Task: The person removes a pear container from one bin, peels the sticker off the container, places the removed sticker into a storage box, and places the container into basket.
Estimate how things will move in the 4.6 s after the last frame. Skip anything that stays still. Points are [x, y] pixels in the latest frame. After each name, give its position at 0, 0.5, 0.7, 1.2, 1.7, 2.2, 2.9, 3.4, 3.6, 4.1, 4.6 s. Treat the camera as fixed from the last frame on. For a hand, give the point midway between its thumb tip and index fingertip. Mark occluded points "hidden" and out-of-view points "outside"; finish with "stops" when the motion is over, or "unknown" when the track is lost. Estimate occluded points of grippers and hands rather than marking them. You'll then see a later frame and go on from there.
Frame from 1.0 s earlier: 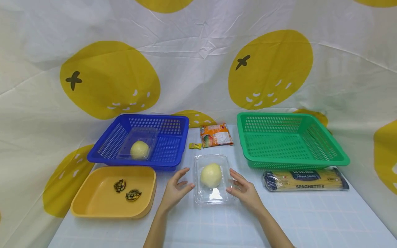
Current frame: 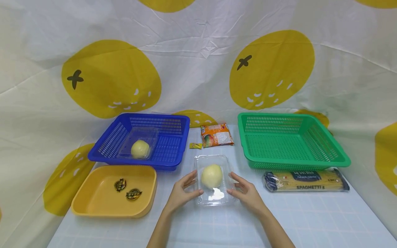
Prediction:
clear plastic container with a pear: [213, 180] [211, 174] [208, 168] [194, 148] [175, 134] [169, 132] [165, 138] [165, 139] [164, 139] [161, 139] [160, 139]
left hand: [199, 183] [195, 176] [191, 171] [174, 150] [154, 133] [150, 132] [144, 139] [146, 141] [145, 141] [142, 140] [142, 139]
right hand: [230, 183] [229, 178] [226, 171] [212, 151] [191, 135] [182, 130] [174, 139] [173, 140] [173, 140] [167, 142] unknown

